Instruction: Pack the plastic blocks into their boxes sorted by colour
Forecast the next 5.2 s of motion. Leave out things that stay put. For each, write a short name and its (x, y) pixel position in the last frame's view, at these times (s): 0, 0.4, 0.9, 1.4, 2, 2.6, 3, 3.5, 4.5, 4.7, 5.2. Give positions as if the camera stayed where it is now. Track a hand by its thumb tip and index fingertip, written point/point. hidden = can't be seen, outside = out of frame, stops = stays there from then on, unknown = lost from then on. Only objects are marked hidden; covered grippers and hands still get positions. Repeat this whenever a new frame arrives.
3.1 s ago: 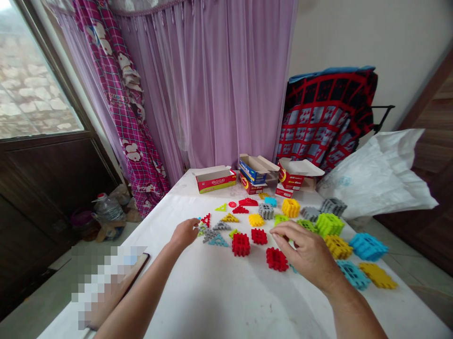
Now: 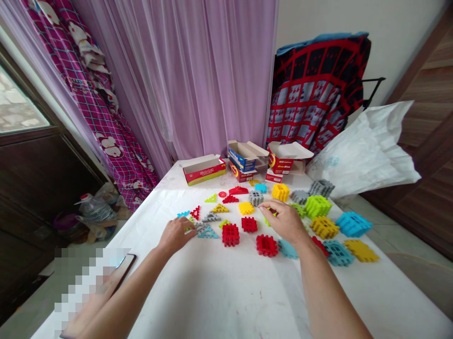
red triangle block: (195, 213) (195, 213) (195, 213) (195, 213) (195, 213) (195, 213) (195, 213) (195, 213) (197, 214) (198, 211) (197, 202)
grey triangle block: (200, 227) (200, 227) (205, 217) (213, 216) stops
left hand: (196, 231)/(195, 229) (197, 232)/(197, 230) (198, 222)/(196, 220) (210, 218)/(207, 212) (196, 217)/(193, 213) (186, 228)/(185, 225) (193, 222)/(188, 221) (211, 201)/(208, 197) (201, 210)/(198, 205) (199, 213)/(195, 209) (199, 202)/(196, 199)

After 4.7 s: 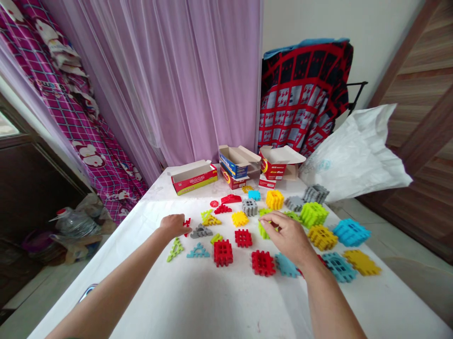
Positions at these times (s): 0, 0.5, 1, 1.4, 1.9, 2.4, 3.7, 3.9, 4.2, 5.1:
red triangle block: (187, 226) (186, 214) (186, 215) (188, 220) (216, 202) (225, 206) (225, 207) stops
left hand: (188, 227)/(184, 222) (188, 214)/(186, 210) (187, 218)/(184, 214) (188, 221)/(187, 216) (212, 205)/(210, 200) (224, 208)/(221, 203) (225, 210)/(222, 204) (224, 210)/(222, 204) (222, 210)/(220, 204) (212, 211)/(209, 207)
right hand: (263, 220)/(259, 223) (264, 220)/(260, 223) (262, 221)/(258, 223) (263, 221)/(259, 223) (268, 218)/(263, 221) (272, 217)/(267, 220) (272, 217)/(267, 220) (272, 217)/(267, 220) (272, 217)/(267, 221) (236, 204)/(233, 198)

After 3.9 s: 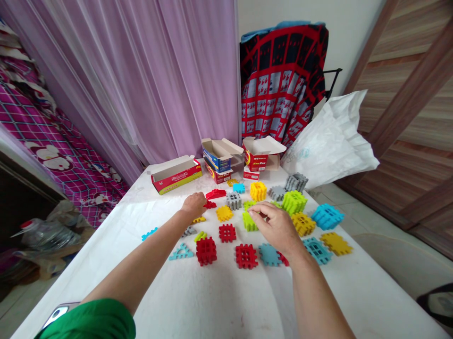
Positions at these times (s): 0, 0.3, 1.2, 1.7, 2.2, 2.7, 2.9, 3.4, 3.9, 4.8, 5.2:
lime green triangle block: (190, 213) (190, 213) (190, 213) (190, 213) (190, 213) (190, 213) (190, 213) (190, 213) (182, 216) (172, 222) (173, 221)
left hand: (209, 207)/(207, 201) (207, 207)/(204, 201) (197, 209)/(194, 205) (199, 210)/(196, 206) (201, 210)/(198, 206) (194, 208)/(192, 205) (179, 213)/(177, 210) (177, 221)/(176, 218) (184, 218)/(183, 213) (172, 228)/(171, 220) (173, 224)/(172, 218)
right hand: (252, 211)/(248, 215) (252, 211)/(248, 215) (219, 201)/(216, 194) (214, 203)/(216, 197) (215, 205)/(217, 198) (217, 200)/(217, 189) (221, 201)/(216, 197) (242, 223)/(234, 222) (247, 217)/(239, 215) (242, 223)/(235, 220) (243, 223)/(236, 220)

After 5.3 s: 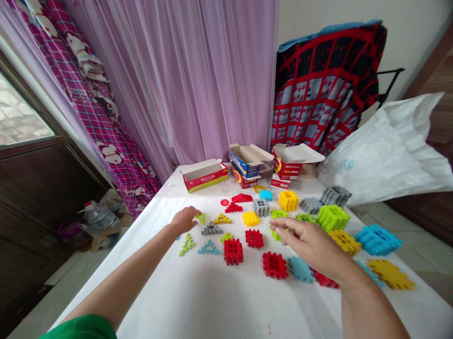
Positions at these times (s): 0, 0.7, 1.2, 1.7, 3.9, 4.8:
lime green triangle block: (187, 244) (187, 244) (187, 250) (190, 237) (203, 217) (203, 218)
left hand: (200, 221)/(199, 215) (188, 241)/(188, 237) (192, 243)/(193, 236) (189, 235)/(188, 229) (202, 219)/(200, 214) unknown

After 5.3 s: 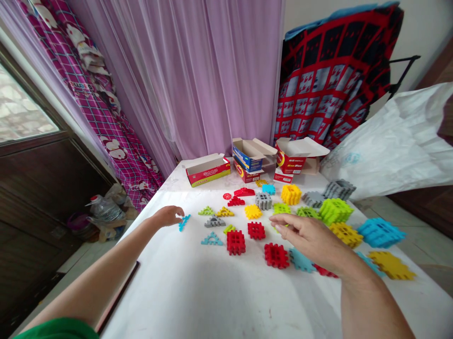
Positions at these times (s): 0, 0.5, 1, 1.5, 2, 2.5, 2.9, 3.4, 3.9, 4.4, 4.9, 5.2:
bright blue triangle block: (184, 222) (177, 225) (178, 235) (182, 232) (214, 240) (216, 240) (216, 241) (212, 239) stops
left hand: (184, 219)/(183, 215) (180, 224)/(177, 219) (181, 232)/(181, 227) (183, 236)/(182, 230) (214, 242)/(211, 235) (215, 244)/(213, 237) (214, 244)/(212, 238) (197, 248)/(199, 238) (201, 244)/(203, 241) (200, 242)/(202, 239) stops
right hand: (277, 225)/(267, 221) (275, 232)/(265, 227) (277, 231)/(267, 227) (277, 232)/(268, 228) (280, 231)/(270, 225) (281, 230)/(271, 223) (281, 231)/(271, 224) (287, 231)/(276, 226) (295, 299)/(284, 293) (301, 296)/(290, 287) (308, 281)/(295, 273) (306, 282)/(296, 277)

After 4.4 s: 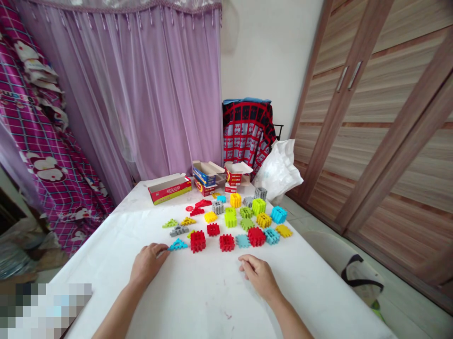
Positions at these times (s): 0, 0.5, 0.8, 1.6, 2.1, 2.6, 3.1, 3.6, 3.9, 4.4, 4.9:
left hand: (167, 250)/(169, 249) (167, 249)/(168, 248) (168, 249)/(169, 248) (159, 248)/(159, 247) (159, 257)/(159, 251) (161, 252)/(159, 249) (161, 250)/(163, 248) (159, 250)/(163, 247) (155, 244)/(159, 241) (156, 241)/(157, 238) (164, 235)/(162, 231)
right hand: (242, 261)/(238, 262) (246, 251)/(240, 251) (245, 252)/(240, 253) (293, 233)/(286, 233) (301, 223)/(293, 225) (301, 223)/(296, 225) (304, 224)/(297, 226) (295, 230)/(292, 234) stops

